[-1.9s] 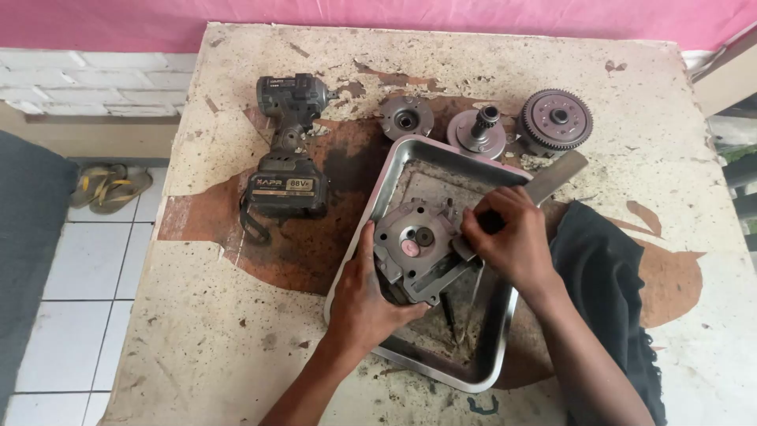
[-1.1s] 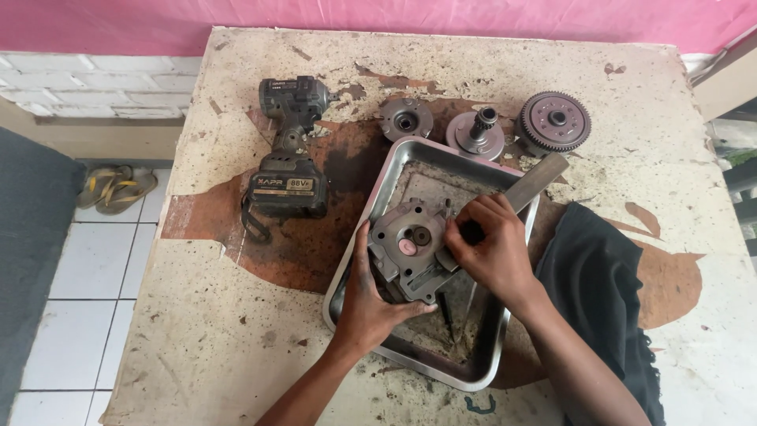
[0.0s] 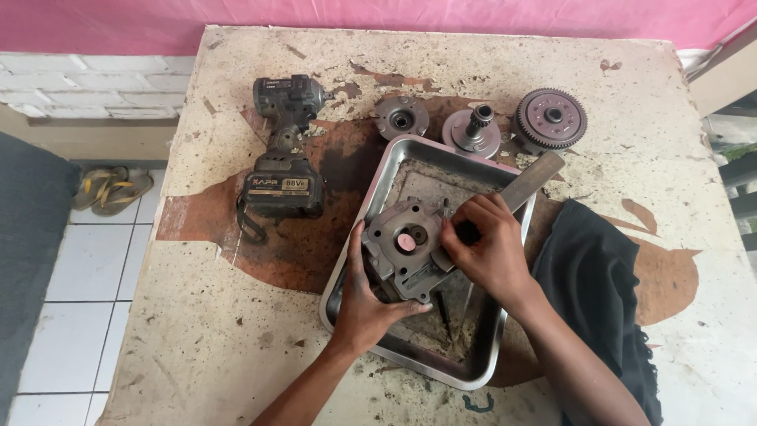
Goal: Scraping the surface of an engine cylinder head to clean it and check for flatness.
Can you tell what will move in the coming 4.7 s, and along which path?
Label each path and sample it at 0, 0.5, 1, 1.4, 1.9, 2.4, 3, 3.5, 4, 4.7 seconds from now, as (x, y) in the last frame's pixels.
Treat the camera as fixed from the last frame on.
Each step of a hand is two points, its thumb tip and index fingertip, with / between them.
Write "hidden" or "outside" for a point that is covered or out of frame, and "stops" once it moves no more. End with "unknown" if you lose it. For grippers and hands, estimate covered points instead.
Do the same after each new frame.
flat steel scraper blade: (513, 195) (513, 196) (529, 190) (530, 190) (532, 190) (524, 192) (515, 186) (514, 182) (504, 180) (473, 195)
right hand: (448, 226)/(458, 231) (449, 227)/(458, 231) (461, 216)/(469, 221) (466, 211)/(472, 221) (464, 212)/(474, 219) (455, 210)/(472, 221) (447, 210)/(462, 220) (447, 204)/(465, 213) (438, 211)/(449, 215) (412, 237)/(417, 239)

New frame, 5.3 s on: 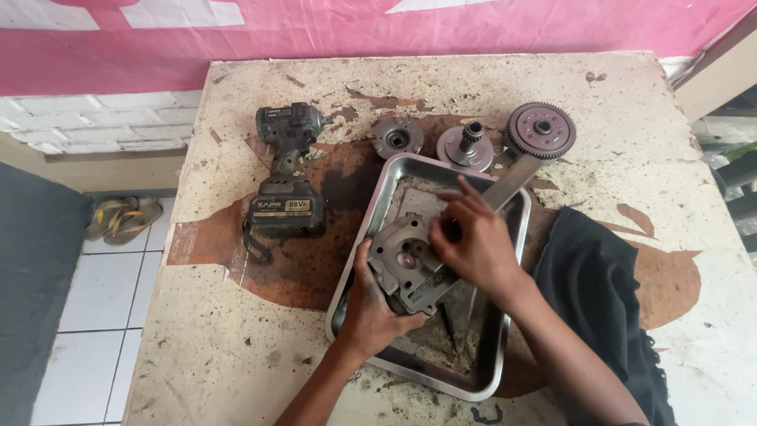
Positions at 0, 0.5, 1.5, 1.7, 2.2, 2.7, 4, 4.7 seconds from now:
flat steel scraper blade: (494, 199) (509, 192) (509, 195) (494, 209) (488, 215) (480, 223) (506, 205) (485, 213)
right hand: (432, 224)/(439, 232) (442, 219)/(456, 234) (447, 220)/(457, 220) (428, 239)/(432, 237) (421, 242)/(426, 244) (413, 250)/(417, 248) (443, 225)/(450, 232) (417, 247)/(422, 250)

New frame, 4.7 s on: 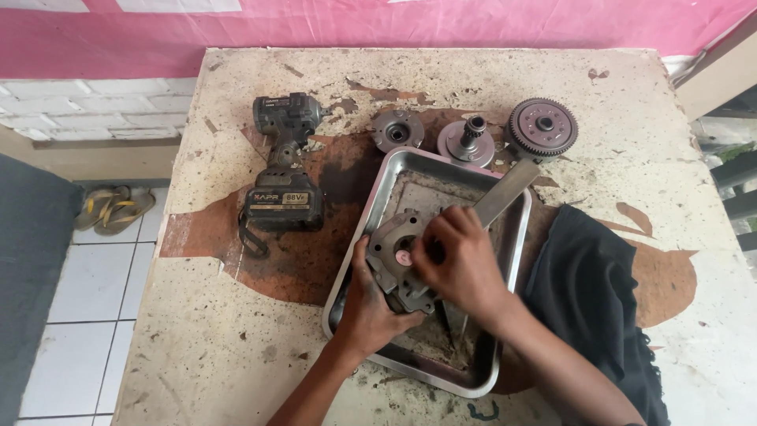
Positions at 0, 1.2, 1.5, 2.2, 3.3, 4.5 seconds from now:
flat steel scraper blade: (487, 209) (506, 206) (501, 204) (503, 208) (485, 217) (488, 215)
right hand: (418, 242)/(423, 245) (440, 225)/(443, 229) (434, 228)/(438, 231) (434, 229)/(437, 232) (415, 245)/(421, 244) (422, 240)/(426, 240)

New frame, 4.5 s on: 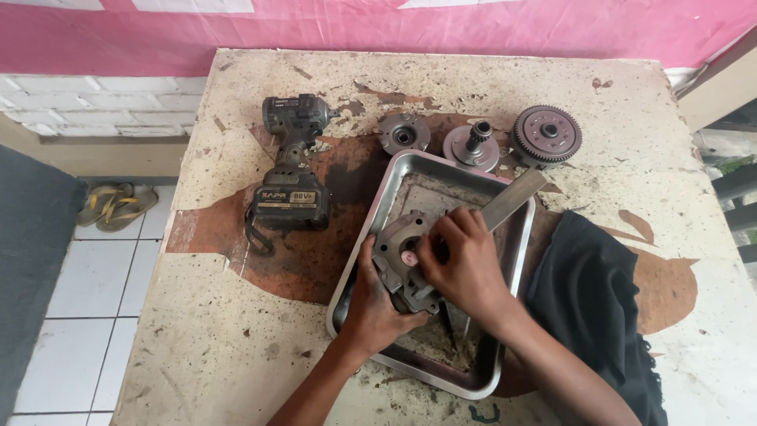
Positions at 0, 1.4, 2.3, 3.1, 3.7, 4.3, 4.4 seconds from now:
flat steel scraper blade: (492, 217) (508, 209) (509, 205) (502, 207) (511, 207) (486, 221) (487, 219)
right hand: (426, 240)/(430, 240) (440, 227)/(444, 231) (445, 222)/(455, 226) (439, 229)/(444, 233) (448, 222)/(461, 230) (417, 242)/(424, 245) (418, 241)/(427, 244)

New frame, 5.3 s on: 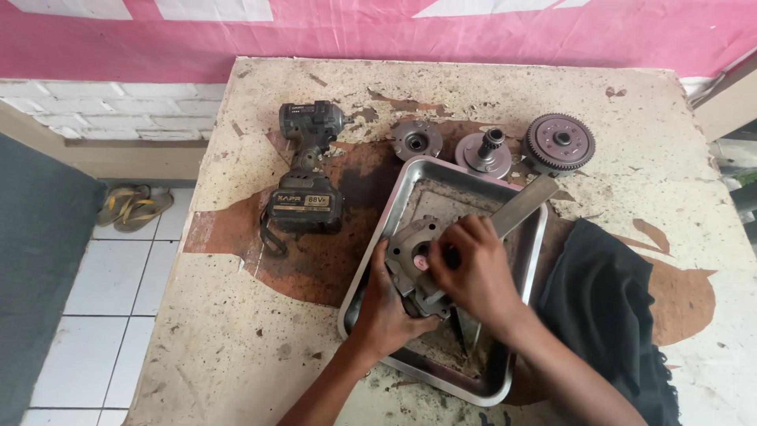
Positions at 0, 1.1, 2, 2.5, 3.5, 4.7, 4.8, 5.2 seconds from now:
flat steel scraper blade: (502, 222) (523, 212) (522, 211) (527, 208) (509, 220) (520, 213) (505, 222) (520, 212)
right hand: (433, 245)/(438, 251) (457, 226)/(468, 233) (457, 226)/(463, 232) (460, 226)/(469, 230) (443, 235)/(446, 234) (454, 228)/(463, 238) (435, 250)/(441, 251) (455, 233)/(462, 239)

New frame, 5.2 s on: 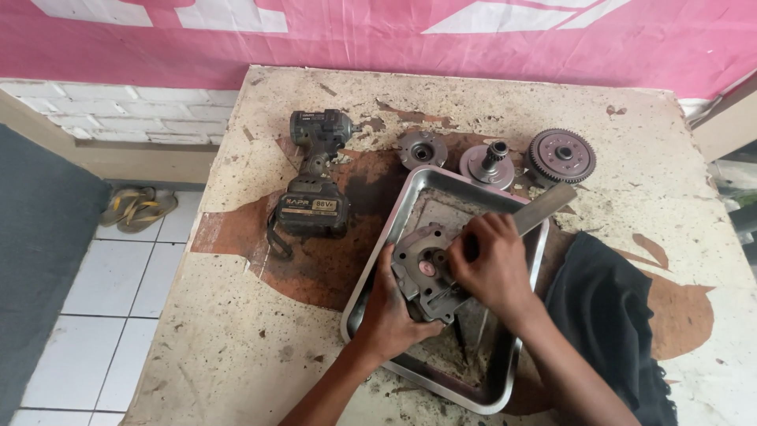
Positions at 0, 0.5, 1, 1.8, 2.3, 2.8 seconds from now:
flat steel scraper blade: (522, 221) (515, 221) (508, 229) (519, 225) (506, 233) (502, 231)
right hand: (458, 241)/(465, 246) (448, 245)/(455, 250) (443, 252)/(445, 252) (454, 246)/(459, 251) (438, 257)/(443, 256) (435, 260)/(441, 252)

